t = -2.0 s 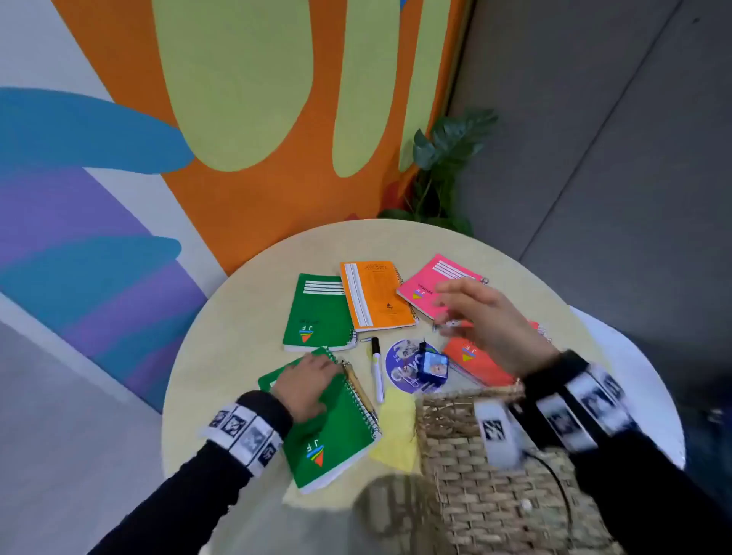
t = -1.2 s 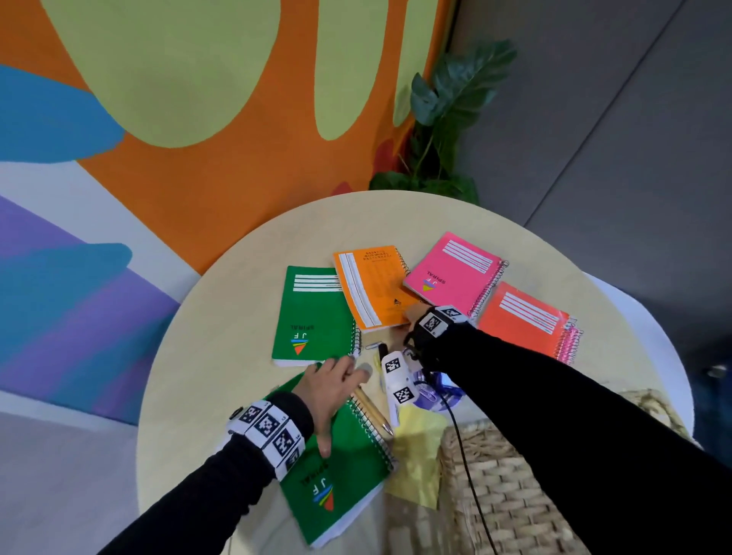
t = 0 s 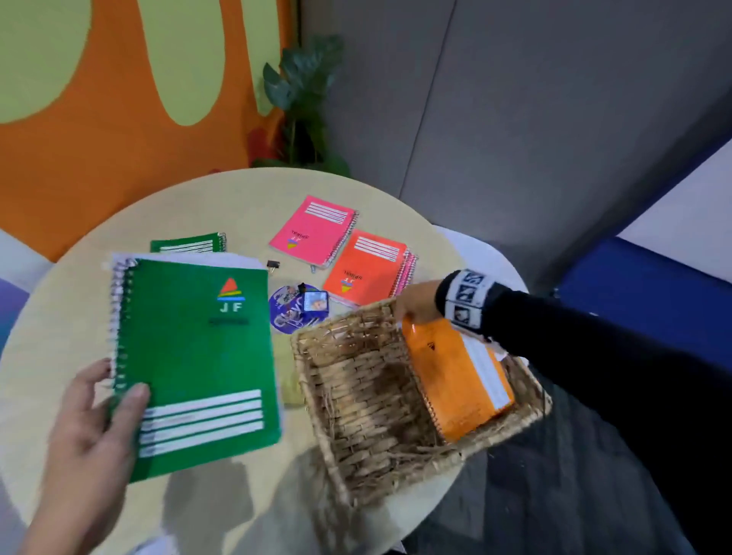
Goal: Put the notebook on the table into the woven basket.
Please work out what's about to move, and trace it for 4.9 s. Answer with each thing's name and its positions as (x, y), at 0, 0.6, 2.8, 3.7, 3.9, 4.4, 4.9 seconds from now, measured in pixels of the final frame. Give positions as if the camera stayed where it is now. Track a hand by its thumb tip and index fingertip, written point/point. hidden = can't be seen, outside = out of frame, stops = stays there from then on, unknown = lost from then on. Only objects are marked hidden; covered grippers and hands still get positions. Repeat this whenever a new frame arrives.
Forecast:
green spiral notebook: (197, 364) (345, 323) (449, 413) (449, 413) (449, 413) hidden hidden
green spiral notebook: (189, 245) (189, 245) (169, 256) (238, 369) (263, 375) (430, 356) (446, 404)
light orange spiral notebook: (455, 372) (449, 402) hidden hidden hidden hidden hidden
pink spiral notebook: (313, 230) (313, 230) (315, 207) (450, 391) (399, 347) stops
left hand: (144, 403)/(131, 385) (316, 341)/(299, 315) (184, 262)/(181, 262) (181, 356)/(200, 363) (206, 377)/(222, 381) (308, 284)/(331, 270) (346, 264)/(360, 265)
right hand: (415, 320)/(400, 327) (395, 339)/(374, 315) (327, 213)/(327, 214) (410, 373)/(411, 371) (378, 366)/(350, 339) (452, 335)/(433, 309) (478, 353)/(484, 348)

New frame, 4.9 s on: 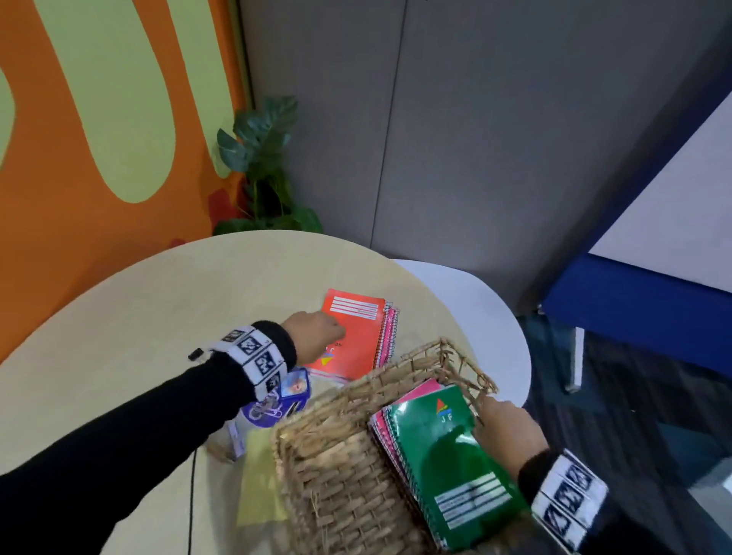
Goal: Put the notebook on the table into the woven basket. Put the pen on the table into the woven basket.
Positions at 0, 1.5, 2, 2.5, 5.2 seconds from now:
red-orange spiral notebook: (348, 334) (268, 304) (229, 353) (184, 408) (445, 422)
pink spiral notebook: (388, 335) hidden (348, 279) (456, 429) (281, 534)
tan pen: (205, 440) (205, 440) (205, 440) hidden (152, 518)
left hand: (322, 341)/(337, 337) (254, 288)/(261, 299) unknown

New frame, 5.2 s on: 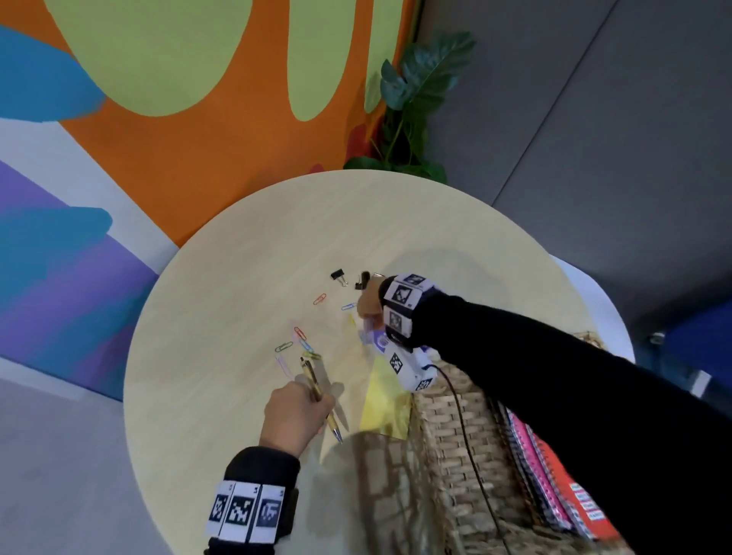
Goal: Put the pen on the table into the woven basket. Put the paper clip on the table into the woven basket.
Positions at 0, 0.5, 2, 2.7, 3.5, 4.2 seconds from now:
tan pen: (319, 396) (419, 377) (476, 456) stops
pink paper clip: (282, 366) (282, 366) hidden (267, 361) (331, 349) hidden
left hand: (329, 392)/(324, 420) (432, 390)/(421, 424) (293, 364)/(294, 374) (273, 372)/(279, 375) (333, 353)/(331, 368) (473, 408)/(469, 397)
right hand: (364, 316)/(366, 313) (486, 435)/(485, 431) (383, 312)/(381, 320) (311, 356)/(321, 355) (460, 397)/(460, 403) (511, 401)/(509, 408)

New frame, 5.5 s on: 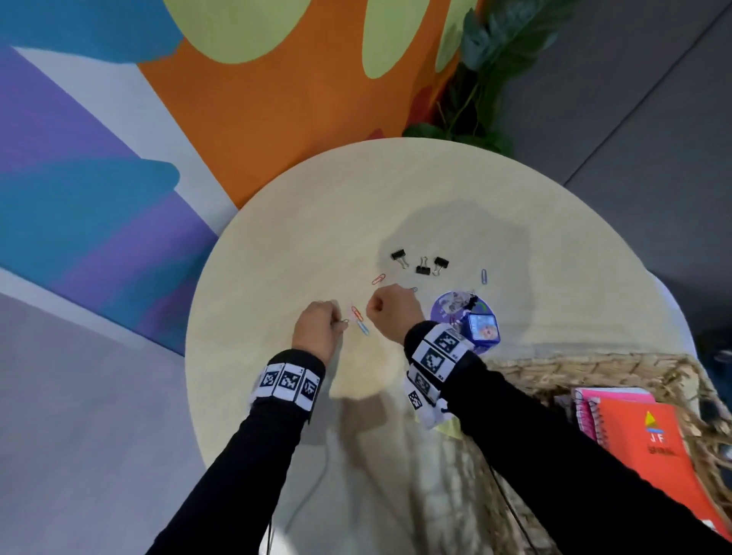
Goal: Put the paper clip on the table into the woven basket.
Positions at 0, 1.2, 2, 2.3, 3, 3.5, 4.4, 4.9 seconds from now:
pink paper clip: hidden (348, 318) (348, 318) (348, 318) (342, 315) (345, 306) (397, 305) hidden
left hand: (343, 325)/(338, 324) (335, 327)/(336, 330) (534, 416)/(530, 421) (534, 433)/(526, 429) (344, 329)/(347, 328) (345, 316)/(351, 309) (411, 319)/(411, 314) (535, 418)/(527, 424)
right hand: (376, 301)/(374, 317) (466, 315)/(470, 321) (575, 414)/(582, 427) (601, 428)/(614, 444) (385, 326)/(375, 326) (362, 325)/(368, 322) (532, 416)/(521, 416) (577, 412)/(579, 412)

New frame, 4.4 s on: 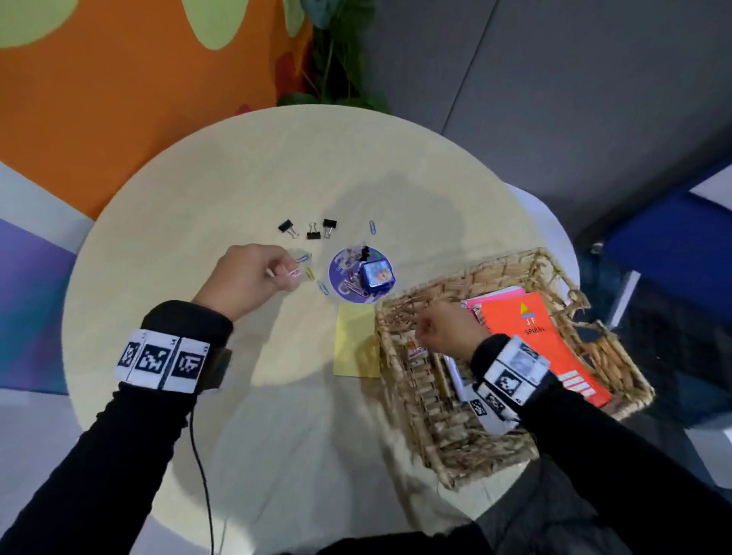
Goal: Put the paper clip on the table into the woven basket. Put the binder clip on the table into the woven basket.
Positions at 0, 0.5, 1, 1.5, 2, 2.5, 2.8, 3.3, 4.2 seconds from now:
blue paper clip: (303, 259) (303, 259) (303, 259) (303, 259) (324, 260) (351, 261) (371, 262) hidden hidden
silver paper clip: hidden hidden hidden hidden (285, 284) (291, 294) (306, 295) (410, 306) hidden
left hand: (295, 280)/(294, 275) (424, 334)/(419, 341) (447, 326)/(441, 330) (279, 282)/(280, 269) (276, 290)/(278, 288) (288, 302)/(288, 300) (312, 299)/(310, 294) (410, 318)/(402, 312) (451, 331)/(441, 332)
right hand: (426, 334)/(419, 338) (459, 319)/(462, 319) (496, 333)/(496, 336) (324, 191)/(318, 201) (300, 251)/(302, 245) (300, 247)/(300, 242) (381, 263)/(375, 260) (413, 347)/(417, 329) (487, 314)/(489, 324)

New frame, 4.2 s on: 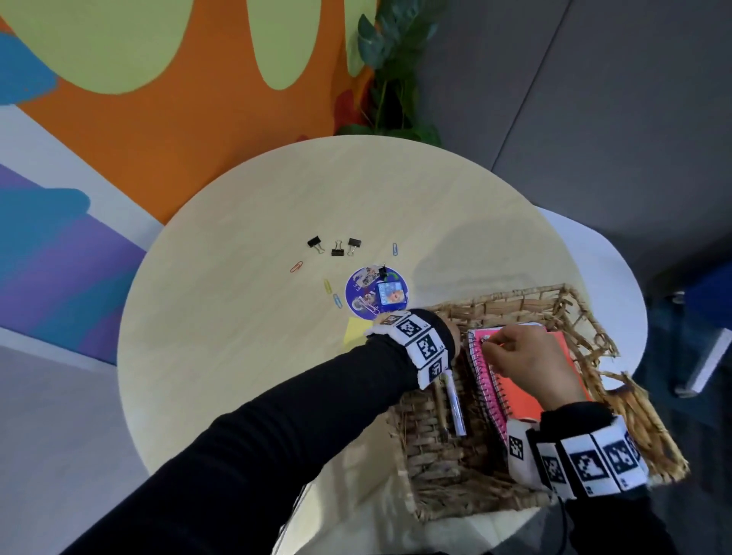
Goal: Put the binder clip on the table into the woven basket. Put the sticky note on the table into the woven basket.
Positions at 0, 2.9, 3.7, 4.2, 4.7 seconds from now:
yellow sticky note pad: (356, 332) (356, 332) (361, 350) (362, 351) (354, 359)
small blue box with picture: (391, 295) (391, 295) (389, 295) (381, 255) (427, 449)
left hand: (449, 358)/(440, 357) (437, 372)/(429, 376) (369, 350)/(346, 314) (361, 365)/(358, 307) (352, 330)/(353, 319)
right hand: (485, 344)/(487, 356) (481, 368)/(484, 371) (381, 308)/(383, 280) (383, 273)/(398, 252) (442, 468)/(443, 438)

